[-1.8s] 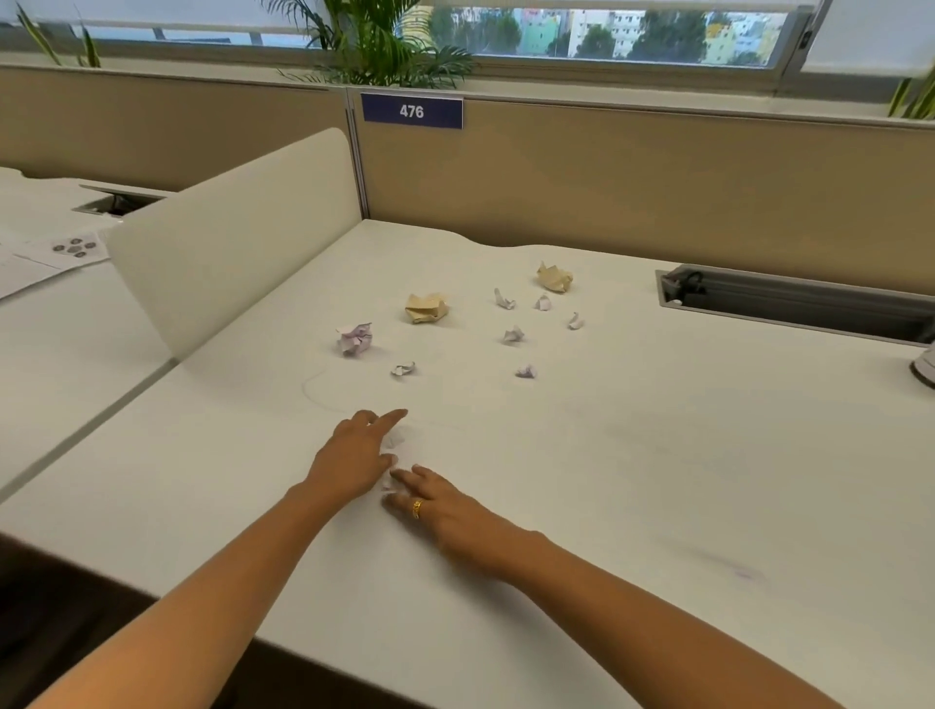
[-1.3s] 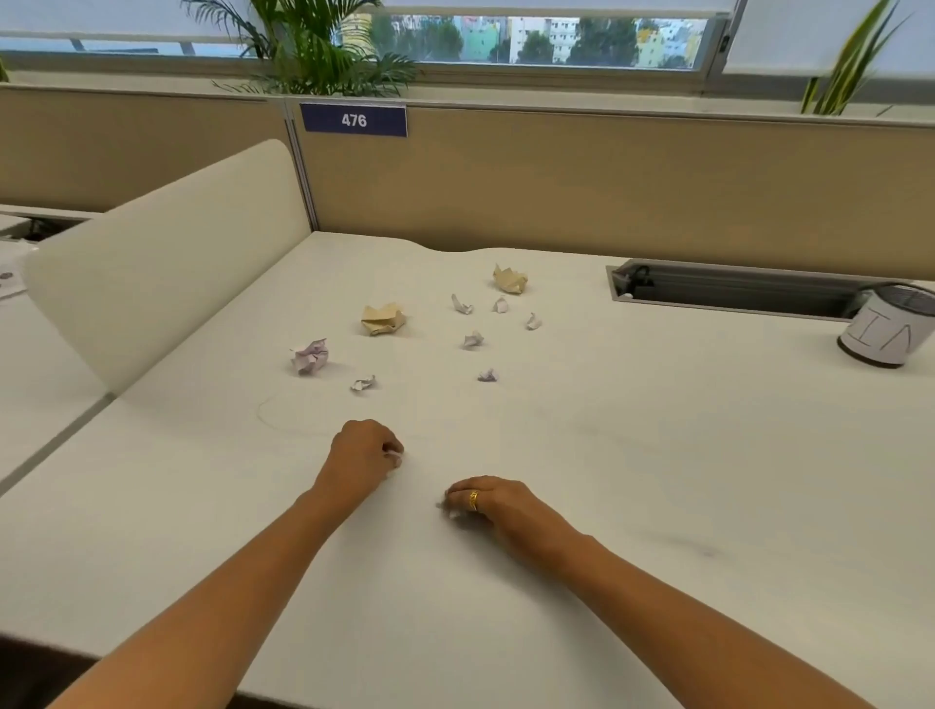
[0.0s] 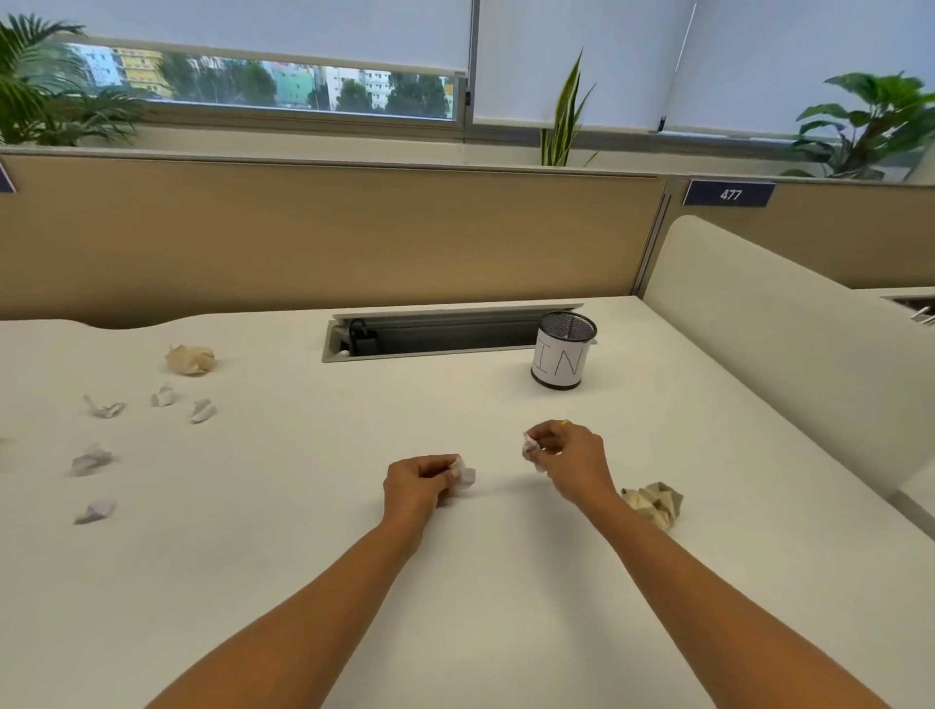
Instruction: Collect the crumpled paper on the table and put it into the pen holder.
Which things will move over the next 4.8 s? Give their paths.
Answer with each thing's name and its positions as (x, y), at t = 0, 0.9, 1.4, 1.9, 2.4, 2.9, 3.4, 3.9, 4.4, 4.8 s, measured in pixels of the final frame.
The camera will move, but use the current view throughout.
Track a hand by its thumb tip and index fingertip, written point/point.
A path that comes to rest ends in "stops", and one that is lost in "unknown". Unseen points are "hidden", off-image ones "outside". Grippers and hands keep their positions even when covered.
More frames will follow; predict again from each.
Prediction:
small white crumpled paper: (463, 472) (487, 423) (567, 313) (566, 328) hidden hidden hidden hidden hidden hidden
small white crumpled paper: (530, 446) (567, 330) (567, 330) hidden hidden hidden hidden hidden hidden hidden
small white crumpled paper: outside outside outside outside outside outside outside outside outside (57, 551)
small white crumpled paper: (96, 512) (96, 512) (96, 512) (96, 512) (96, 512) (96, 512) (96, 512) (121, 516) (146, 520) (166, 524)
small white crumpled paper: (92, 459) (92, 459) (92, 459) (92, 459) (92, 459) (92, 459) (92, 459) (86, 463) (127, 495) (164, 524)
left hand: (458, 470)/(461, 463) (481, 423)/(484, 416) (557, 314)/(558, 308) (529, 342)/(535, 341) (422, 451)/(421, 429) (251, 528)/(243, 492) outside outside outside (31, 570)/(47, 551)
right hand: (529, 451)/(527, 440) (597, 303)/(592, 304) (620, 351)/(611, 349) (602, 369)/(592, 366) (495, 447)/(500, 426) (311, 513)/(321, 478) (101, 527)/(99, 489) (107, 478)/(87, 453) (103, 506)/(78, 520) (176, 523)/(156, 504)

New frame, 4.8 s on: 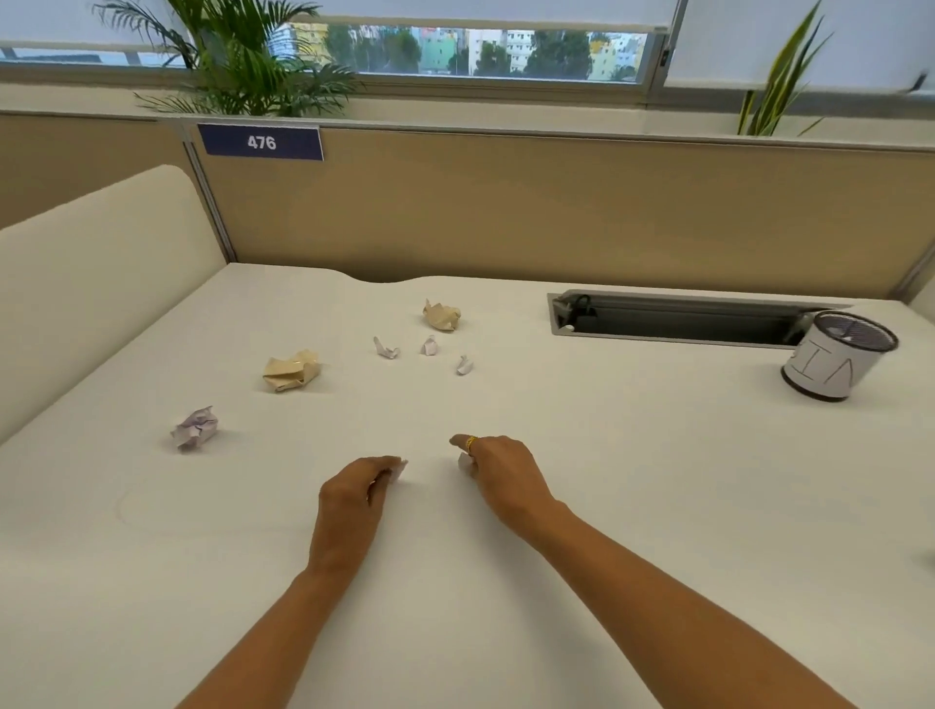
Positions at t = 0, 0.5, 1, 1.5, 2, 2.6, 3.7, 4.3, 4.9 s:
small white crumpled paper: (400, 466) (587, 451) (673, 423) (683, 407) (818, 331) (860, 338) hidden hidden hidden
small white crumpled paper: (466, 462) (672, 452) (832, 356) (858, 334) (858, 334) hidden hidden hidden hidden
small white crumpled paper: (466, 462) (687, 451) (840, 354) (858, 334) (858, 334) hidden hidden hidden hidden
small white twisted paper: (386, 349) (386, 349) (386, 349) (386, 349) (386, 349) (386, 349) (386, 349) (386, 349) (415, 343)
left hand: (387, 477)/(396, 465) (591, 443)/(581, 445) (681, 422)/(669, 416) (690, 409)/(677, 398) (812, 343)/(802, 327) (847, 312)/(836, 293) (524, 410)/(511, 393) (432, 364)/(388, 333) (428, 355)/(433, 350)
right hand: (481, 464)/(458, 443) (676, 450)/(667, 452) (849, 355)/(830, 347) (891, 337)/(868, 309) (858, 425)/(849, 400) (819, 421)/(809, 408) (669, 426)/(657, 409) (501, 380)/(479, 356) (494, 390)/(478, 383)

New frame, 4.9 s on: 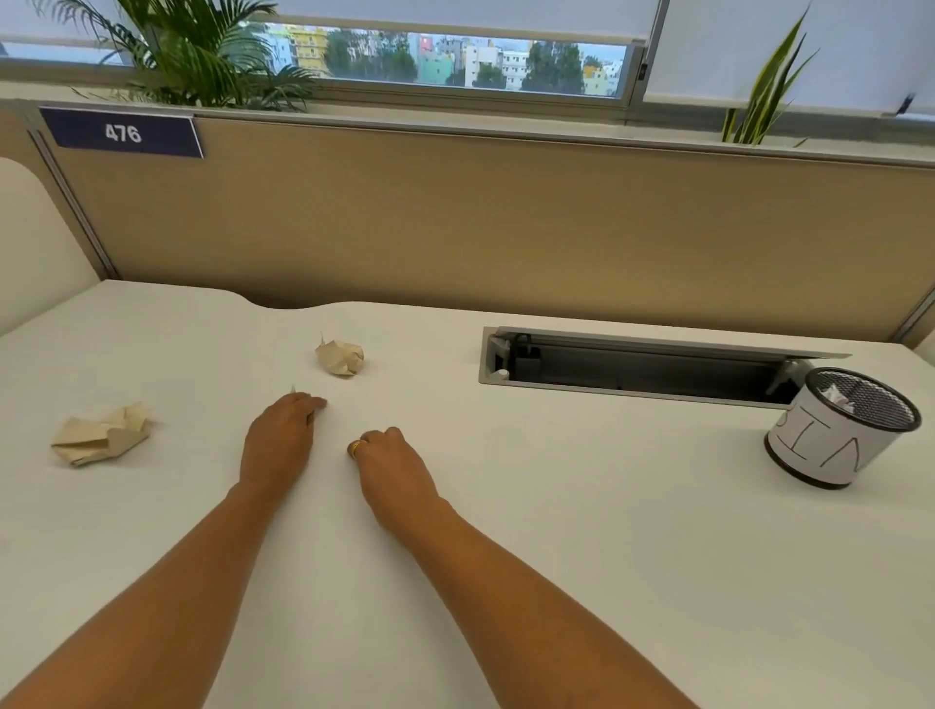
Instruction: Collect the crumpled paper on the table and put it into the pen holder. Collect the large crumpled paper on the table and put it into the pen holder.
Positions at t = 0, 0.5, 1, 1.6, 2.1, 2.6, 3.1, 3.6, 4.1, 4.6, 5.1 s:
small white twisted paper: (295, 392) (424, 441) (599, 507) (654, 506) (648, 504) (826, 418) (869, 400) (862, 405) hidden hidden hidden
small white crumpled paper: hidden hidden (676, 517) (882, 401) (864, 406) hidden hidden hidden hidden hidden hidden
small white crumpled paper: hidden hidden (678, 518) (882, 401) (864, 406) hidden hidden hidden hidden hidden hidden
left hand: (303, 410)/(317, 401) (365, 471)/(378, 444) (608, 510)/(595, 499) (646, 498)/(656, 495) (636, 501)/(647, 492) (815, 412)/(805, 404) (891, 387)/(860, 338) (859, 368)/(826, 343) (749, 559)/(735, 519) (750, 661)/(726, 589) (743, 681)/(720, 607)
right hand: (382, 463)/(363, 451) (463, 532)/(439, 521) (695, 518)/(671, 511) (914, 398)/(894, 392) outside (851, 528)/(829, 512) (826, 519)/(809, 511) (827, 518)/(809, 513) (810, 549)/(787, 535) outside/(864, 669) outside

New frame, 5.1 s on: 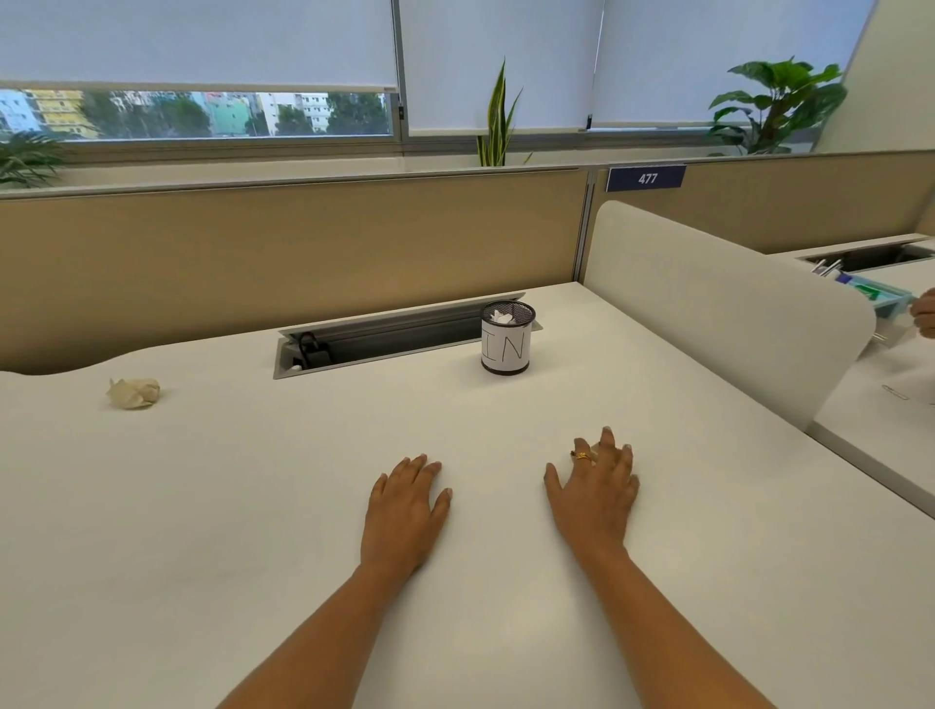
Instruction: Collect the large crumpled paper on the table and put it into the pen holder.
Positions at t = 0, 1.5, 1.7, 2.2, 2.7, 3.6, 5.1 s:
large brown crumpled paper ball: (592, 459) (529, 295) (511, 289) (495, 310) hidden hidden hidden
left hand: (443, 485)/(435, 455) (429, 410)/(416, 392) (428, 407)/(415, 389) (429, 406)/(414, 389) (429, 405)/(416, 388) (429, 406)/(414, 389) (99, 461)/(75, 444)
right hand: (554, 467)/(581, 442) (531, 294)/(529, 288) (506, 290)/(517, 275) (481, 320)/(499, 317) (468, 335)/(501, 334) (477, 317)/(497, 322) (156, 437)/(168, 395)

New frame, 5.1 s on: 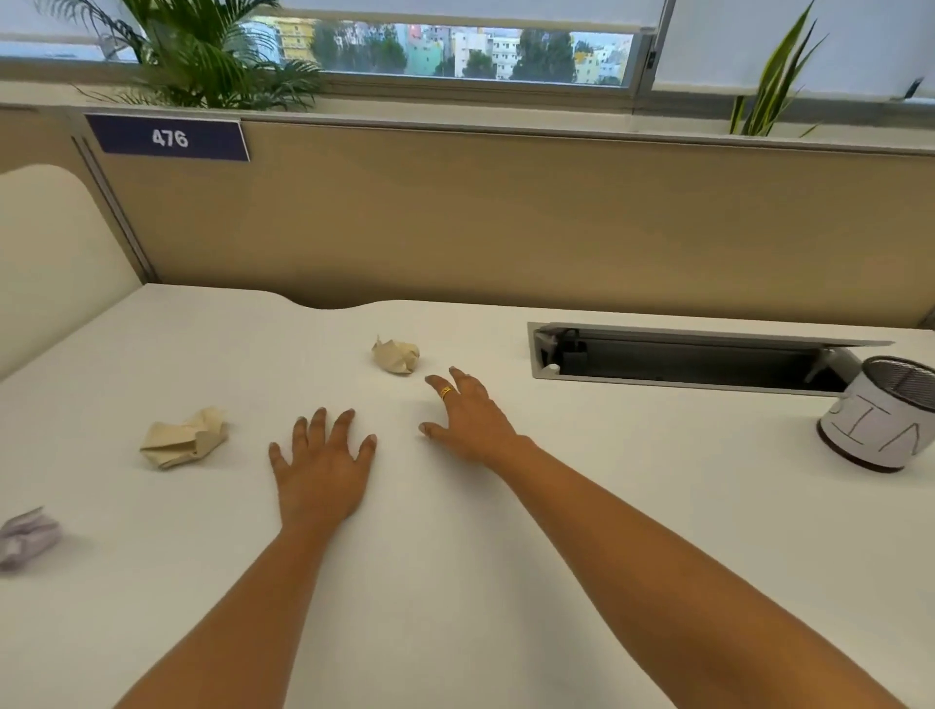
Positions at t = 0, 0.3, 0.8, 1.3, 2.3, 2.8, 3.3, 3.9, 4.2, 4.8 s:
beige crumpled paper ball: (396, 355) (396, 355) (388, 393) (486, 459) outside hidden hidden hidden hidden (914, 392)
left hand: (368, 435)/(346, 406) (364, 435)/(342, 403) (363, 438)/(339, 407) (429, 486)/(408, 449) (735, 512)/(703, 470) (737, 513)/(705, 467) (738, 513)/(708, 467) (738, 513)/(706, 467) (736, 512)/(704, 467) (737, 547)/(704, 493)
right hand: (420, 422)/(431, 373) (376, 386)/(382, 340) (385, 395)/(387, 405) (504, 468)/(484, 452) outside (875, 358)/(889, 366) (813, 373)/(847, 392) (845, 377)/(873, 383) (888, 365)/(891, 380) (782, 553)/(786, 508)

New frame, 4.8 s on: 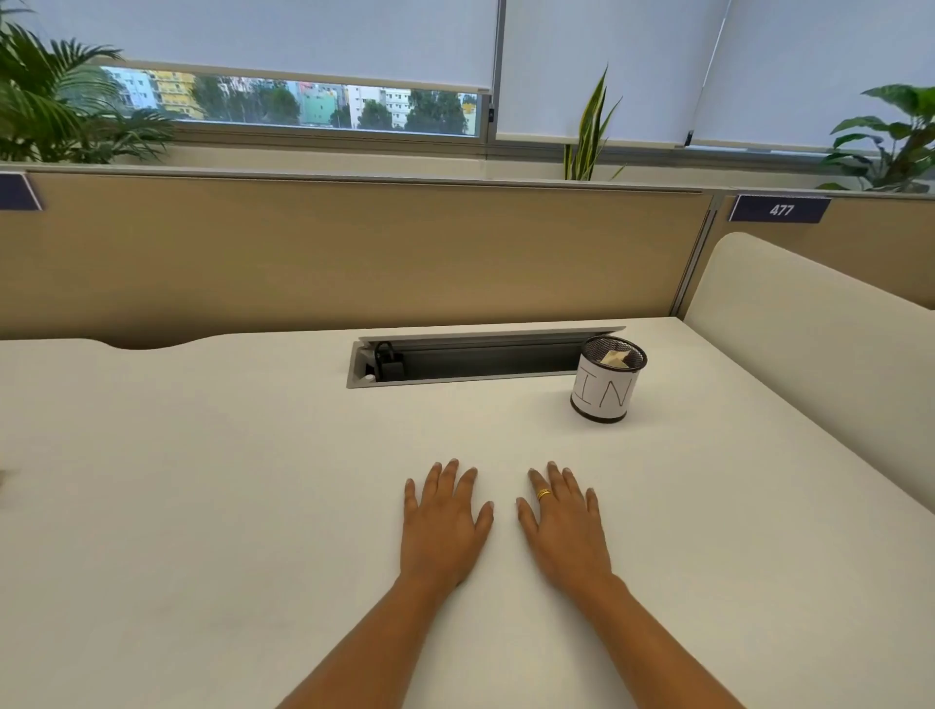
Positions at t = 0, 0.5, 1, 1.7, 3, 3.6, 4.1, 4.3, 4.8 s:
large beige folded crumpled paper: outside outside outside outside (217, 504) (383, 523) (458, 500) (476, 482) (563, 350)
left hand: (486, 496)/(470, 459) (346, 555)/(338, 507) (41, 566)/(18, 533) outside (218, 519)/(211, 482) (379, 521)/(380, 498) (443, 498)/(438, 478) (461, 473)/(460, 465) (459, 443)/(453, 437)
right hand: (522, 495)/(534, 461) (384, 551)/(406, 505) (107, 579)/(141, 514) outside (237, 533)/(228, 526) (370, 531)/(382, 473) (445, 540)/(441, 466) (478, 498)/(469, 453) (583, 365)/(577, 353)

